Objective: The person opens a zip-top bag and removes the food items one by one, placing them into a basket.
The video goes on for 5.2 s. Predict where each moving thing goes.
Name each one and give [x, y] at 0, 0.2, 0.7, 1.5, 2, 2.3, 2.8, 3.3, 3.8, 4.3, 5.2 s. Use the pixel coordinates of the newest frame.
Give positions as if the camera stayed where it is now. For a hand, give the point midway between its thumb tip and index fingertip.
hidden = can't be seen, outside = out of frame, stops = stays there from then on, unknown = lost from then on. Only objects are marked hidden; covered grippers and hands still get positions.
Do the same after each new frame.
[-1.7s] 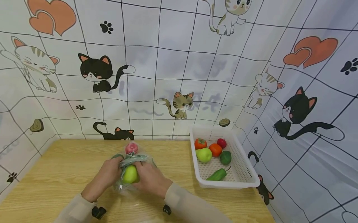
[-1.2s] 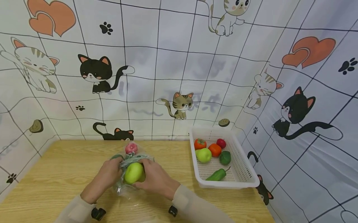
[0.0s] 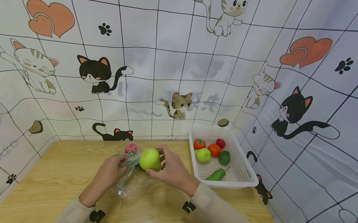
green pear: [150, 160] [154, 160] [168, 156] [193, 147] [209, 146] [214, 151] [215, 158] [219, 164] stops
right hand: [152, 160] [157, 160] [170, 158] [197, 148] [211, 147] [216, 152] [216, 158] [213, 155] [206, 149] [187, 152] [146, 170]

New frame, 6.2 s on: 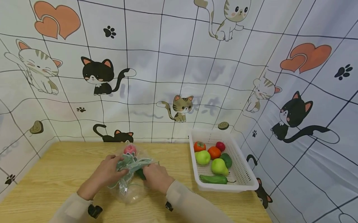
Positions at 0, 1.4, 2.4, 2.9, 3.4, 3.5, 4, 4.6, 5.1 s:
dark green cucumber: [140, 173] [144, 166] [158, 156] [177, 147] [200, 147] [203, 147] [211, 147] [211, 159] [211, 166]
left hand: [127, 165] [122, 172] [123, 177] [124, 175] [123, 169] stops
right hand: [148, 179] [147, 165] [166, 154] [186, 145] [208, 144] [212, 144] [222, 144] [219, 156] [220, 163]

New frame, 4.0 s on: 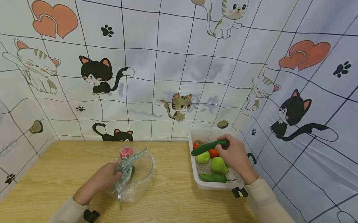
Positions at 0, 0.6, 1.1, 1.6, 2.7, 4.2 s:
dark green cucumber: [210, 146] [209, 158] [209, 164] [214, 171] stops
left hand: [122, 168] [122, 168] [122, 168] [122, 168] [126, 173] [127, 175]
right hand: [221, 143] [218, 154] [219, 161] [213, 158] [143, 172] [138, 175]

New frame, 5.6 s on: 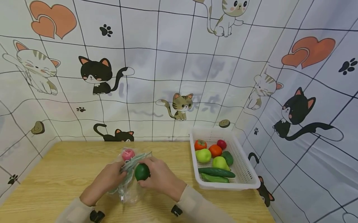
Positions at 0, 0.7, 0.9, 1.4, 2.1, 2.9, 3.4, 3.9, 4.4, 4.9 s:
dark green lime: [142, 172] [153, 166] [158, 164] [173, 159] [198, 154] [201, 158] [204, 167] stops
left hand: [128, 172] [127, 172] [127, 172] [127, 171] [132, 163] [137, 160] stops
right hand: [141, 173] [151, 167] [156, 165] [171, 160] [196, 154] [202, 160] [197, 155] [181, 161] [157, 171] [144, 175]

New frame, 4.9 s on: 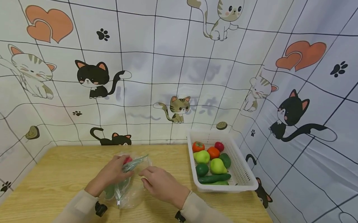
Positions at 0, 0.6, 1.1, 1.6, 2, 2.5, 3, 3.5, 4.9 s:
clear zip-top bag: [129, 181] [125, 185] [125, 186] [125, 187] [125, 189] [124, 189] [125, 189] [124, 188] [127, 186]
small round red fruit: [128, 161] [130, 169] [131, 173] [133, 177] [134, 178] [135, 178] [135, 179] [136, 178] [145, 172]
left hand: [133, 164] [130, 165] [130, 167] [128, 174] [130, 175] [131, 175] [131, 176] [131, 175] [133, 170]
right hand: [142, 179] [141, 181] [142, 179] [141, 178] [139, 178] [138, 178] [138, 179] [139, 179] [147, 173]

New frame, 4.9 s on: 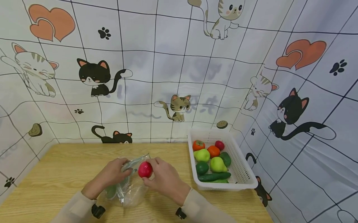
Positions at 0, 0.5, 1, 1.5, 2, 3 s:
clear zip-top bag: [128, 183] [129, 182] [130, 180] [130, 180] [127, 181] [117, 174]
small round red fruit: [145, 170] [151, 164] [166, 156] [187, 148] [205, 152] [212, 169]
left hand: [134, 167] [133, 167] [133, 165] [132, 165] [129, 165] [117, 159]
right hand: [147, 171] [154, 165] [167, 157] [188, 149] [205, 153] [212, 167]

